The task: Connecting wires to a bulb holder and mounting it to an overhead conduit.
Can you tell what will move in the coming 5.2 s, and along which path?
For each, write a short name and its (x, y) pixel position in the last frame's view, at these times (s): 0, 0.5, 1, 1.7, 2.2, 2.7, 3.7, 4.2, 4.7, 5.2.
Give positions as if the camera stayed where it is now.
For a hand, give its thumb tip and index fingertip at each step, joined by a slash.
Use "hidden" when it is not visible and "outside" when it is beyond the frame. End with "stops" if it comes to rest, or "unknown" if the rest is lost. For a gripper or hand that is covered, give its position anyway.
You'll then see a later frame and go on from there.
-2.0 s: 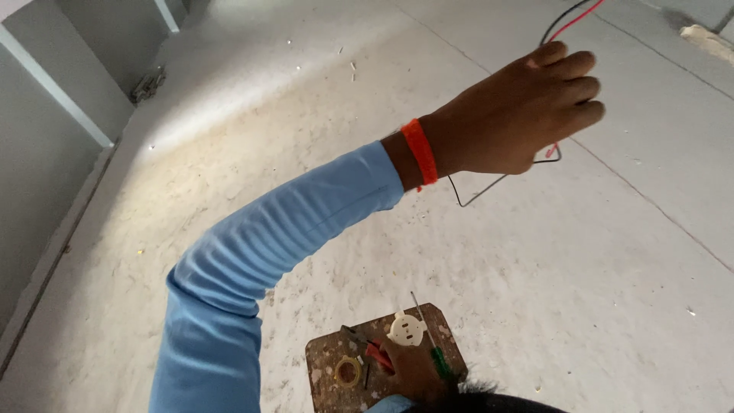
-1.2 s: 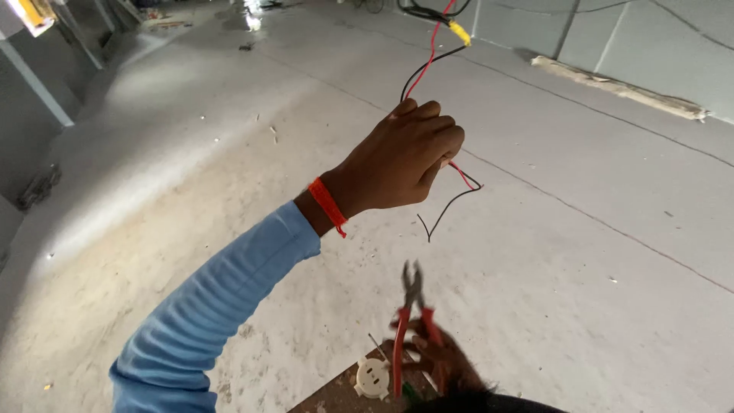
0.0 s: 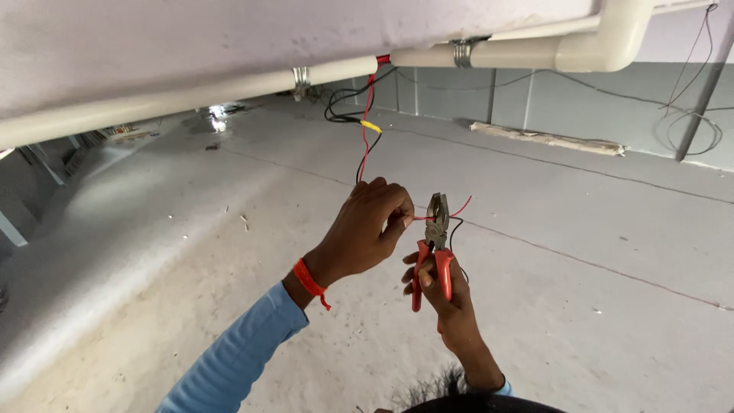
red-handled pliers: (434, 247) (433, 246) (433, 251) (422, 296) (402, 376) outside outside outside outside hidden
cream plastic bulb holder base: outside outside outside outside outside outside outside outside (406, 327) (465, 249)
red and black wires: (362, 172) (360, 173) (356, 172) (373, 181) (376, 199) (379, 228) (377, 233) (372, 224) (373, 208) (386, 192)
left hand: (402, 219)/(400, 220) (400, 218)/(409, 222) (408, 218)/(407, 218) (396, 238)/(403, 232) (382, 251)/(398, 245) (393, 273)/(399, 263) (401, 272)/(404, 268) (396, 265)/(400, 261) (402, 257)/(404, 250) (423, 243)/(419, 242)
right hand: (424, 275)/(418, 265) (425, 266)/(421, 248) (414, 268)/(412, 274) (418, 317)/(409, 312) unknown

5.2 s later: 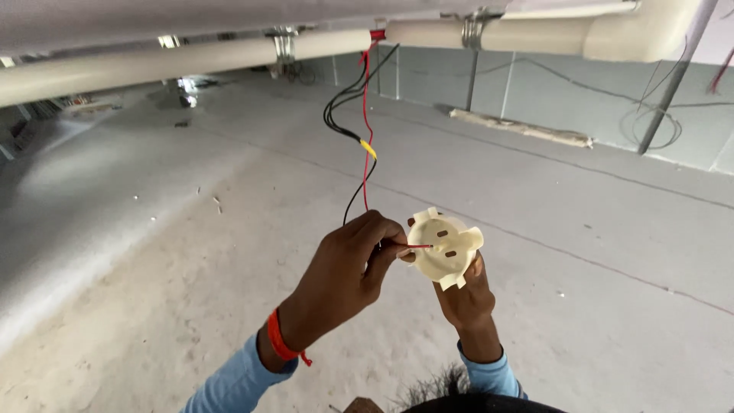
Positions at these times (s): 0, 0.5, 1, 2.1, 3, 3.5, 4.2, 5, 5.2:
cream plastic bulb holder base: (444, 248) (436, 250) (432, 252) (415, 245) (406, 257) (409, 244) (364, 151) (353, 95) (358, 101)
red and black wires: (361, 189) (361, 189) (365, 189) (369, 185) (374, 191) (375, 191) (378, 189) (368, 159) (369, 164)
left hand: (400, 245)/(395, 243) (409, 247)/(404, 242) (399, 261)/(418, 246) (404, 271)/(408, 264) (395, 266)/(400, 261) (392, 262)/(402, 255) (352, 168)/(353, 139) (322, 110)/(321, 85) (330, 116)/(330, 98)
right hand: (476, 265)/(445, 224) (471, 273)/(437, 224) (464, 267)/(437, 223) (419, 281)/(429, 225) (426, 247)/(428, 236) (434, 238)/(433, 237) (420, 243)/(437, 242) (426, 232)/(428, 228) (419, 204)/(434, 178)

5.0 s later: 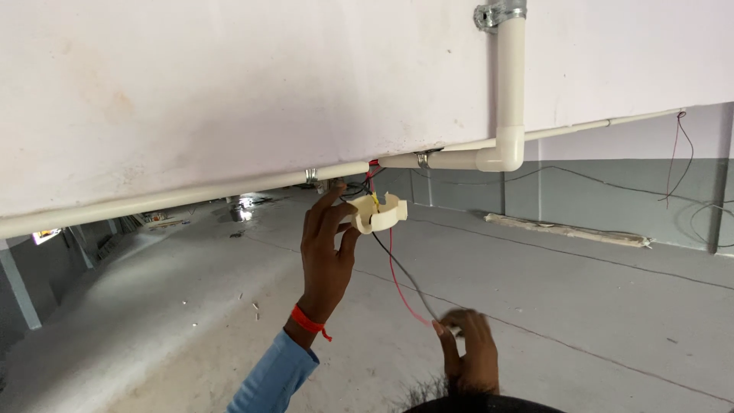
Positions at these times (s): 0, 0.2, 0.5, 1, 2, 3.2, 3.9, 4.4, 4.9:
cream plastic bulb holder base: (378, 212) (382, 216) (390, 224) (392, 228) (381, 195) (399, 202) hidden hidden hidden
red and black wires: (392, 258) (389, 262) (380, 269) (390, 272) (389, 235) (444, 312) stops
left hand: (355, 223)/(354, 208) (361, 227)/(360, 216) (369, 232)/(371, 218) (364, 240)/(371, 224) (361, 207)/(358, 184) (360, 209)/(375, 185) unknown
right hand: (446, 323)/(448, 320) (431, 295)/(444, 273) (386, 251)/(386, 240) (391, 253)/(382, 254) (397, 265)/(392, 263) (408, 392)/(408, 385) outside outside outside

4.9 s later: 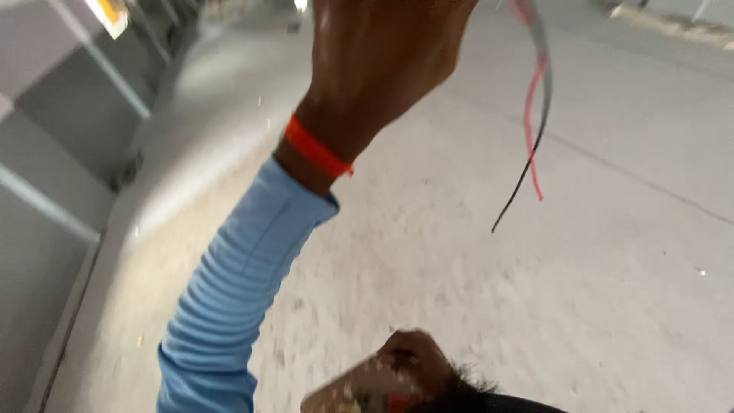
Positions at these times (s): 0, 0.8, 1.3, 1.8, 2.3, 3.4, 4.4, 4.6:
red and black wires: (536, 126) (536, 126) (536, 126) (536, 126) (536, 126) outside (423, 29) (421, 24)
black screw: hidden (345, 246) outside outside outside hidden hidden hidden
right hand: (389, 355)/(386, 357) (368, 259)/(363, 252) outside outside outside outside outside outside

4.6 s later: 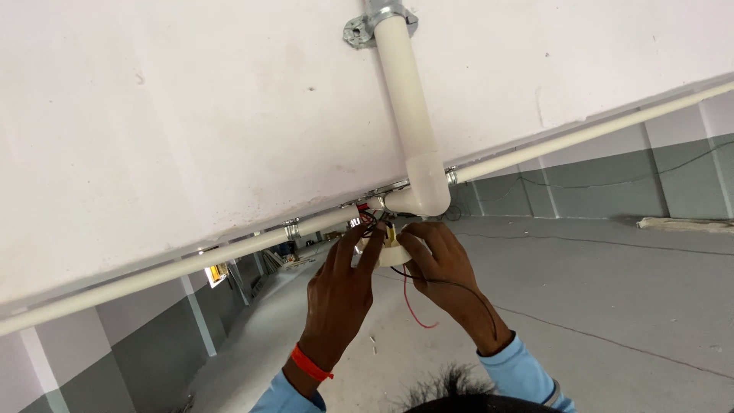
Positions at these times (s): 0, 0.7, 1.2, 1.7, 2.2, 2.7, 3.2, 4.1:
cream plastic bulb holder base: (390, 250) (375, 237) (379, 235) (380, 241) (386, 248) (389, 252) (388, 251) (379, 258)
red and black wires: (405, 276) (405, 264) (406, 258) (406, 265) (403, 273) (393, 274) (392, 275) (385, 276)
left hand: (356, 268)/(377, 225) (372, 258)/(349, 231) (337, 249)/(339, 232) (336, 244)/(343, 229) (354, 246)/(366, 226) (358, 256)/(378, 238) (351, 258)/(380, 220) (368, 249)/(369, 238)
right hand: (405, 259)/(401, 235) (394, 243)/(386, 207) (398, 241)/(391, 208) (400, 246)/(394, 218) (408, 247)/(400, 227) (412, 249)/(398, 232) (403, 251)/(395, 232) (401, 254)/(391, 233)

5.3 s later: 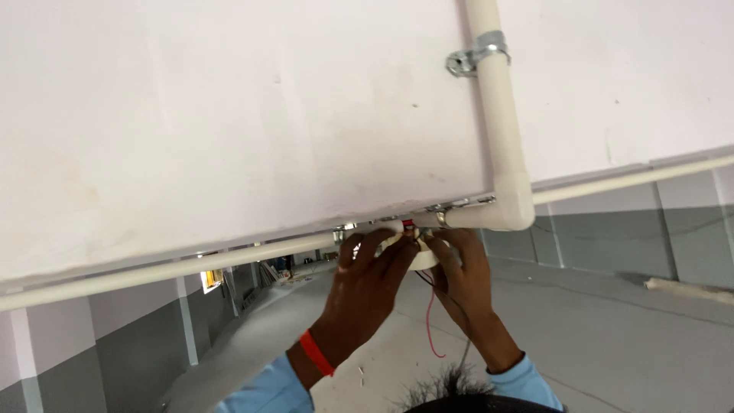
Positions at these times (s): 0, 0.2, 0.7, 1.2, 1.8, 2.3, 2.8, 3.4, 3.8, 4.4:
cream plastic bulb holder base: (421, 257) (424, 250) (434, 244) (426, 245) (417, 244) stops
left hand: (399, 270)/(410, 242) (407, 259)/(413, 237) (414, 255)/(421, 241) (416, 255)/(409, 246) (408, 261)/(397, 251) (399, 255)/(398, 242) (399, 256)/(398, 242) (399, 255)/(397, 242) (409, 257)/(386, 227) (389, 253)/(391, 246)
right hand: (428, 257)/(430, 236) (436, 252)/(434, 229) (451, 248)/(450, 228) (442, 249)/(442, 223) (436, 249)/(431, 221) (435, 252)/(436, 220) (436, 252)/(436, 220) (431, 251)/(429, 219) (433, 249)/(434, 219) (435, 250)/(436, 218)

